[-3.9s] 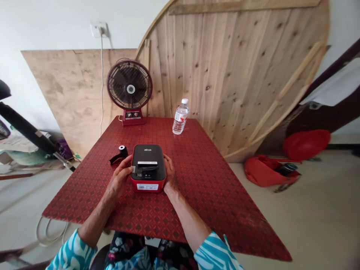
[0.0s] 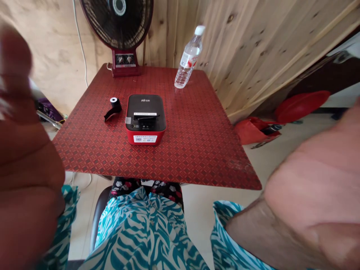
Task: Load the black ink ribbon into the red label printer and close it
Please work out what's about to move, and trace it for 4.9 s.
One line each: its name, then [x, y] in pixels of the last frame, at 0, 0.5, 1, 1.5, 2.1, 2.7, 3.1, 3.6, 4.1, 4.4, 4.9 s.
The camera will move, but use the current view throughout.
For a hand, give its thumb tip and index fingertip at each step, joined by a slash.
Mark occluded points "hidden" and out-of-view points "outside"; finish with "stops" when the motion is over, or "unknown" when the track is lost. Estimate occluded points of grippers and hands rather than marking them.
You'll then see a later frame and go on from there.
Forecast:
red and black label printer: [145, 120] [147, 123] [152, 124] [152, 125] [147, 123] [143, 122] [141, 123] [141, 123] [146, 125] [149, 123] [151, 126]

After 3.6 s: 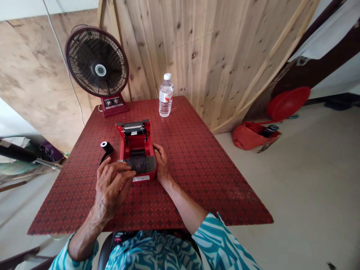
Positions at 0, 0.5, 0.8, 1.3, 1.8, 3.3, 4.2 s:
red and black label printer: [137, 152] [142, 154] [145, 151] [147, 155] [146, 157] [147, 153] [140, 154]
left hand: [130, 175]/[135, 175] [132, 184]/[137, 184] [135, 186]/[138, 186] [129, 180]/[128, 168] [120, 168]/[124, 159] [121, 160]/[123, 150] [135, 155]/[140, 150]
right hand: [156, 150]/[152, 145] [156, 145]/[153, 140] [151, 122]/[145, 122] [152, 149]/[151, 142] [152, 150]/[152, 141] [156, 152]/[153, 147] [155, 151]/[151, 147]

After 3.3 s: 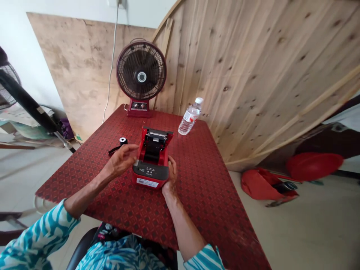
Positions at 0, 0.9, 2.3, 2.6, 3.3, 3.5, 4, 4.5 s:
black ink ribbon roll with white core: [123, 143] [123, 143] [123, 143] [123, 143] [120, 143] [119, 144] [151, 157] [151, 156]
black ink ribbon roll with white core: [152, 155] [152, 156] hidden [132, 133] stops
left hand: [138, 157]/[141, 149] [148, 158]/[153, 155] unknown

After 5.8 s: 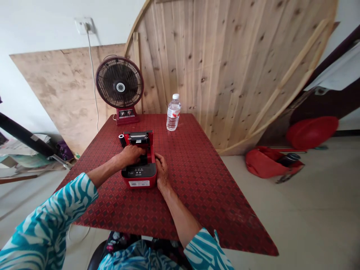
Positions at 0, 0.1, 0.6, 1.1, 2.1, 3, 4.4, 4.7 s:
left hand: [138, 159]/[145, 156] [139, 157]/[145, 156] [124, 161]/[129, 153] [133, 164]/[136, 156] [139, 177]/[143, 176] [136, 181]/[141, 175] [128, 165]/[132, 153] [128, 165]/[132, 153]

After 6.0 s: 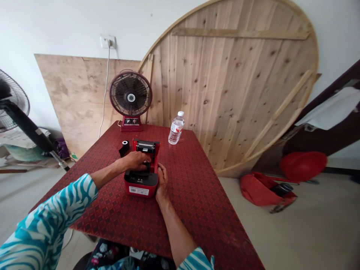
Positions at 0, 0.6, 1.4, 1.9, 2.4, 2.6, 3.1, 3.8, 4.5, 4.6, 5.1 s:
black ink ribbon roll with white core: [143, 166] [114, 158] stops
black ink ribbon roll with white core: [125, 146] [125, 146] [125, 146] [124, 152] [144, 163] [144, 164] [144, 168] [142, 167] hidden hidden hidden
left hand: [144, 168]/[151, 166] [115, 158]/[116, 154] [128, 148]/[127, 146] [123, 155]/[128, 151] [143, 168]/[147, 164] [143, 170]/[147, 168] [141, 172]/[145, 173] [139, 186]/[144, 185] [136, 186]/[141, 177] [134, 180]/[135, 167] [124, 167]/[129, 162]

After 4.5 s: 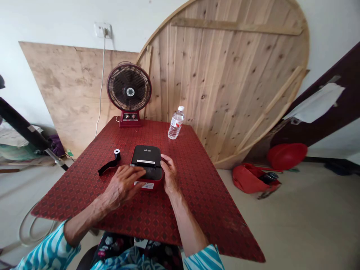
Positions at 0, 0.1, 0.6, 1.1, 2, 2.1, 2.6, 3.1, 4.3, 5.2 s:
black ink ribbon roll with white core: [117, 155] [117, 155] [117, 155] [117, 155] [117, 155] [117, 155] [117, 155] [117, 155] [111, 151] [150, 157]
black ink ribbon roll with white core: hidden hidden hidden hidden [145, 161] [146, 161] [144, 158] [128, 138] [129, 148] hidden
left hand: [142, 181]/[146, 172] [139, 176]/[140, 162] [128, 163]/[132, 158] [133, 164]/[134, 154] unknown

